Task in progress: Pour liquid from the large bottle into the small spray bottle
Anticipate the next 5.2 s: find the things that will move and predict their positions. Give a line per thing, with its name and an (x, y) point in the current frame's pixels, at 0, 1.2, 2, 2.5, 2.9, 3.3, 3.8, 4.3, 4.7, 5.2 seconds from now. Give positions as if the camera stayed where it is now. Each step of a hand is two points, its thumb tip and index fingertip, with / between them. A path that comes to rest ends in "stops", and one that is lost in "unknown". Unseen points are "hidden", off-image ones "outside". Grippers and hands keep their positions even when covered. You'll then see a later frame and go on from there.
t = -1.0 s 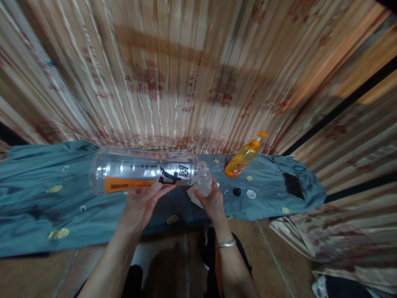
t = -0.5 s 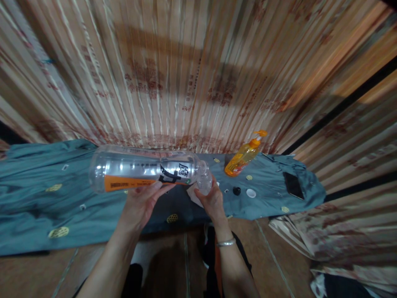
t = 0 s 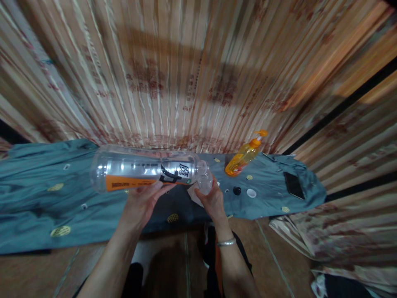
small clear spray bottle: (205, 180) (204, 180) (204, 180) (204, 180) (193, 187) (201, 182) (205, 181) (204, 180) stops
left hand: (164, 180)/(154, 168) (164, 181)/(152, 166) (168, 182)/(158, 168) (167, 181)/(156, 169) (168, 182)/(161, 176) (161, 178)/(155, 180) (161, 178)/(154, 179) (163, 179)/(155, 177) (162, 181)/(153, 179) (160, 182)/(150, 166)
right hand: (197, 189)/(207, 173) (197, 188)/(208, 173) (197, 189)/(207, 173) (197, 189)/(207, 174) (193, 194)/(197, 176) (194, 189)/(205, 173) stops

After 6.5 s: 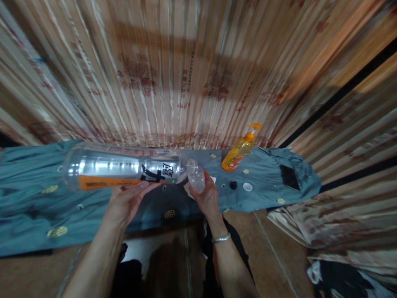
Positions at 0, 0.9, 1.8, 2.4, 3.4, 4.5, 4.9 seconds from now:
large clear bottle with silver and orange label: (128, 167) (123, 169) (122, 169) (123, 169) (131, 170) (138, 169) (139, 168)
left hand: (149, 179)/(141, 163) (147, 184)/(138, 168) (147, 185)/(137, 167) (149, 183)/(138, 169) (155, 183)/(146, 172) (163, 181)/(156, 179) (164, 182)/(157, 177)

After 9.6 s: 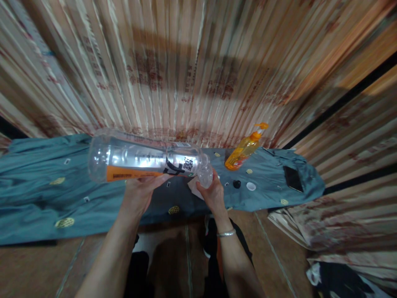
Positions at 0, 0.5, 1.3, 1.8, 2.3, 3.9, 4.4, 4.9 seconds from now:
left hand: (171, 176)/(164, 167) (171, 174)/(165, 168) (170, 174)/(165, 168) (171, 174)/(165, 170) (171, 174)/(165, 169) (171, 174)/(165, 171) (171, 174)/(166, 174) (172, 174)/(165, 176)

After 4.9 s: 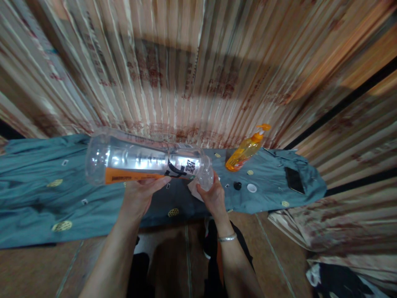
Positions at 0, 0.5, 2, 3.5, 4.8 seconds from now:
left hand: (171, 178)/(165, 179) (171, 178)/(163, 176) (171, 176)/(162, 172) (169, 173)/(159, 164) (165, 179)/(155, 176)

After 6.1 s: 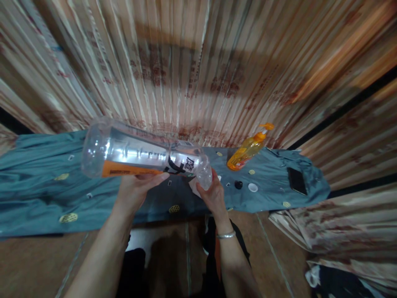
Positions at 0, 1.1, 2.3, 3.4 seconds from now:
large clear bottle with silver and orange label: (145, 154) (139, 148) (139, 147) (136, 146)

